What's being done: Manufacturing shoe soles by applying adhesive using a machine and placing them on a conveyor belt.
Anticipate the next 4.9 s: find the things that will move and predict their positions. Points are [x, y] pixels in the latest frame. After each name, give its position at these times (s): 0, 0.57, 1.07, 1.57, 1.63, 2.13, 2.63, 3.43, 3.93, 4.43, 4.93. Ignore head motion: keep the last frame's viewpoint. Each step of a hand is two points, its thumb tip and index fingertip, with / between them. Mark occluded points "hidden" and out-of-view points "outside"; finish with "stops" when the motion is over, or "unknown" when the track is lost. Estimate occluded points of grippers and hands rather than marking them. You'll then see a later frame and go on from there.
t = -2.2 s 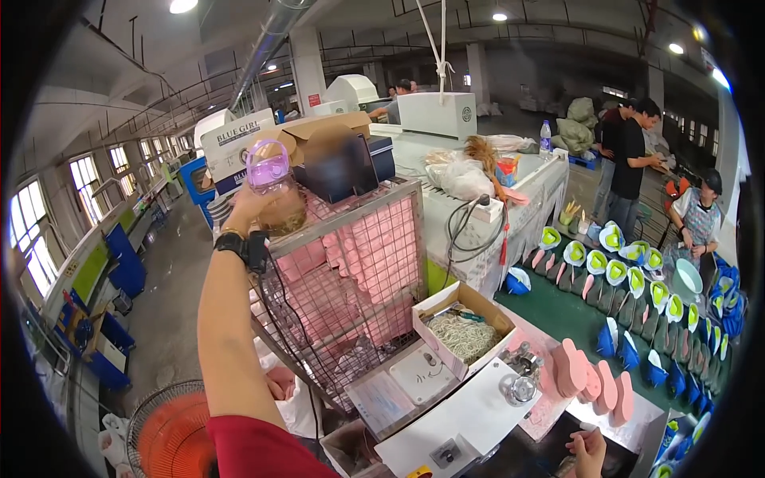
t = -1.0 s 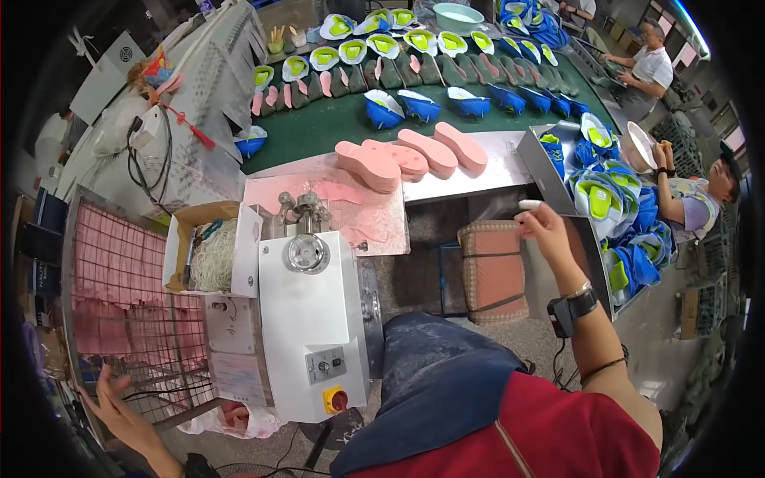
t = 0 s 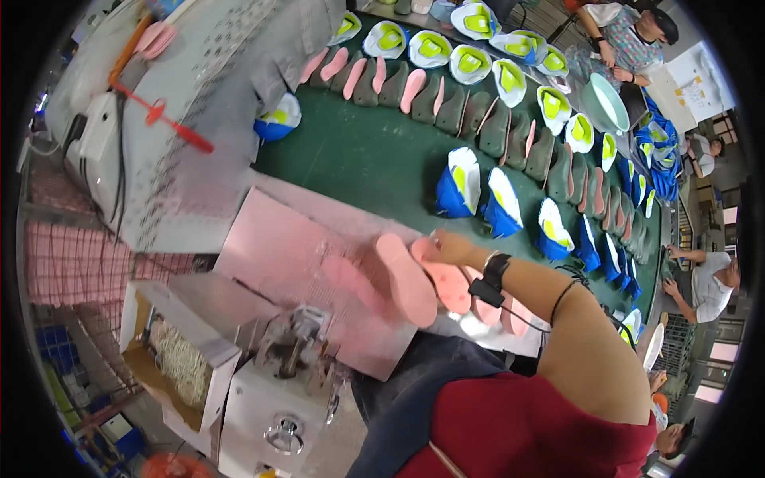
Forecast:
stack of pink insoles: [446, 280] [446, 280] [446, 280] [446, 280] [446, 280] [446, 280] [470, 285] [501, 354] [501, 350] [499, 341] [472, 313]
left hand: outside [357, 436]/[361, 418] unknown
right hand: [426, 261]/[434, 248] [419, 261]/[425, 235] [420, 258]/[427, 249] [437, 260]/[441, 244] [442, 261]/[443, 244] [445, 264]/[450, 248] [450, 255]/[456, 238] [488, 336]/[501, 306] [485, 336]/[496, 307] [491, 326]/[505, 292] [485, 308]/[491, 276]

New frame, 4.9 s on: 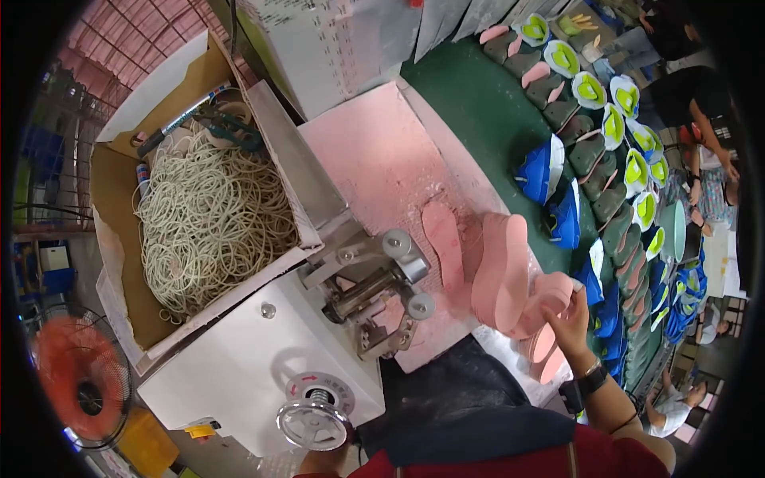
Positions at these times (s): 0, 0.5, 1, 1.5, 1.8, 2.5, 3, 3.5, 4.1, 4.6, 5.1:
stack of pink insoles: [540, 305] [582, 368] [522, 445] [482, 410] [453, 407] [641, 254] [644, 258] [606, 283] [709, 242] [665, 271] [630, 278]
left hand: [377, 418]/[373, 406] [357, 406]/[356, 390] [468, 422]/[466, 387] [417, 396]/[436, 381] [440, 409]/[444, 379] [614, 424]/[618, 416] [589, 466]/[587, 457] [615, 469]/[617, 462] [592, 442]/[596, 434] outside outside
right hand: [542, 310]/[562, 282] [570, 336]/[590, 311] [512, 431]/[508, 395] [479, 410]/[464, 373] [457, 403]/[431, 378] [645, 180]/[627, 170] [632, 189]/[623, 184] [590, 214]/[593, 202] [705, 171]/[694, 172] [651, 198]/[652, 185] [591, 226]/[610, 203]

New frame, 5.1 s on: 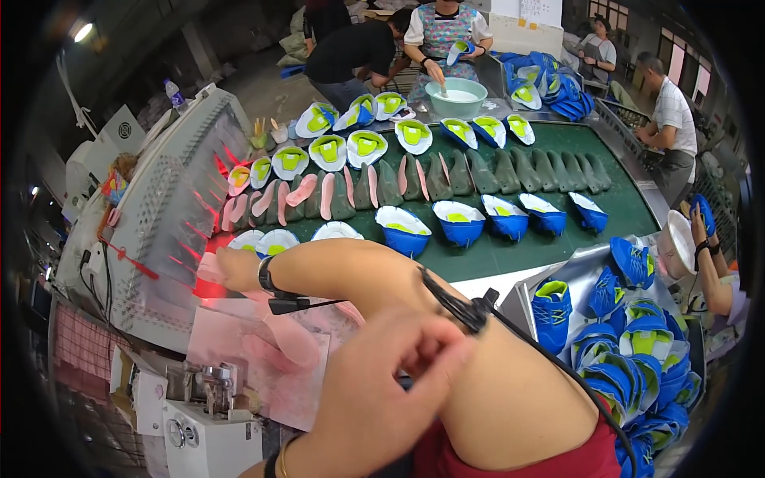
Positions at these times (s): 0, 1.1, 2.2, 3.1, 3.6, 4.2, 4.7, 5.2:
stack of pink insoles: [227, 275] [233, 297] hidden hidden hidden [250, 309] [258, 307] [284, 320]
left hand: [461, 354]/[446, 348] [571, 396]/[583, 369] [535, 294]/[538, 287] [561, 289]/[563, 270] [569, 277]/[570, 260] [572, 268]/[583, 229] [624, 286]/[632, 264] [723, 323]/[720, 317]
right hand: [223, 282]/[223, 260] [236, 306]/[236, 283] unknown

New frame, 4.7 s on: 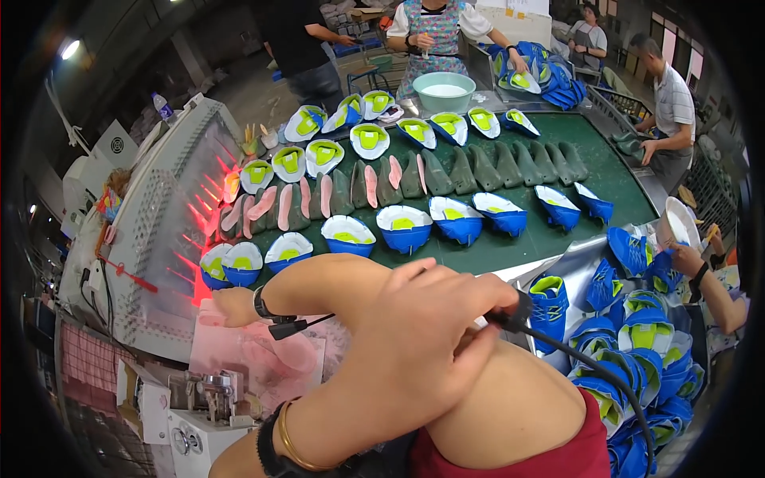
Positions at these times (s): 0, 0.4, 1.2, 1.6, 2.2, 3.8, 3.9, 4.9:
stack of pink insoles: [216, 314] [233, 326] [276, 329] [330, 404] [343, 409] [343, 448] [344, 448] [339, 436]
pink insole: hidden hidden hidden hidden hidden [257, 358] [263, 362] [442, 159]
left hand: [484, 335]/[500, 309] [667, 405]/[668, 390] outside/[320, 470] [326, 426]/[319, 409] [330, 413]/[344, 398] [329, 449]/[335, 436] [330, 450]/[335, 438] [320, 438]/[336, 429]
right hand: [223, 324]/[220, 301] [222, 332]/[223, 311] [266, 332]/[262, 301] [314, 396]/[314, 374] [316, 391]/[326, 389] [258, 346]/[249, 329] [256, 345]/[246, 327] [448, 174]/[450, 166]

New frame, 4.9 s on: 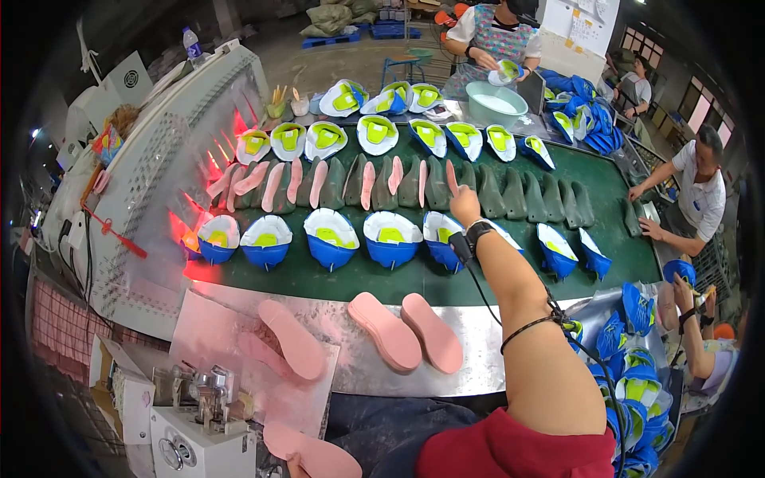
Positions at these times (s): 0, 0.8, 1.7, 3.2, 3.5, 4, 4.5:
stack of pink insoles: [311, 454] [305, 449] [300, 443] outside [312, 474] [317, 461] [328, 444]
pink insole: [452, 180] [426, 189] stops
pink insole: [349, 177] [344, 177] [322, 175] stops
pink insole: hidden hidden hidden [210, 348] [280, 259] [468, 191] [453, 194]
left hand: [293, 456]/[307, 445] [294, 460]/[305, 453] [297, 445]/[293, 431] outside/[310, 471] outside/[308, 466] [307, 467]/[305, 455] [325, 451]/[329, 440]
right hand: [455, 197]/[458, 189] [332, 204]/[341, 194] [298, 436]/[298, 425] [221, 354]/[233, 354] [295, 278]/[300, 281] [471, 213]/[471, 203] [340, 418]/[346, 409]

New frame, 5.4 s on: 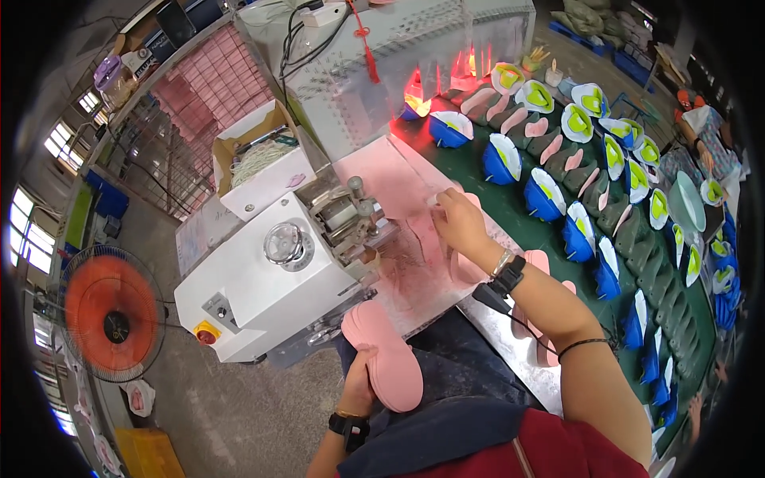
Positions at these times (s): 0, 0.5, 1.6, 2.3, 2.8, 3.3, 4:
stack of pink insoles: [382, 355] [375, 364] [368, 371] [411, 346] [409, 340] [430, 337] [397, 373]
pink insole: [404, 198] [419, 166] [384, 197] [583, 260] [641, 240] [635, 227] [635, 227]
left hand: [374, 348]/[387, 336] [364, 358]/[375, 341] [359, 367]/[372, 353] [399, 336]/[413, 328] [399, 332]/[409, 331] [431, 342]/[436, 332] [391, 365]/[407, 354]
right hand: [432, 213]/[439, 204] [394, 194]/[403, 200] [386, 211]/[398, 214] [592, 251]/[599, 242] [635, 248]/[635, 249] [536, 271]/[534, 261] [416, 242]/[426, 235]

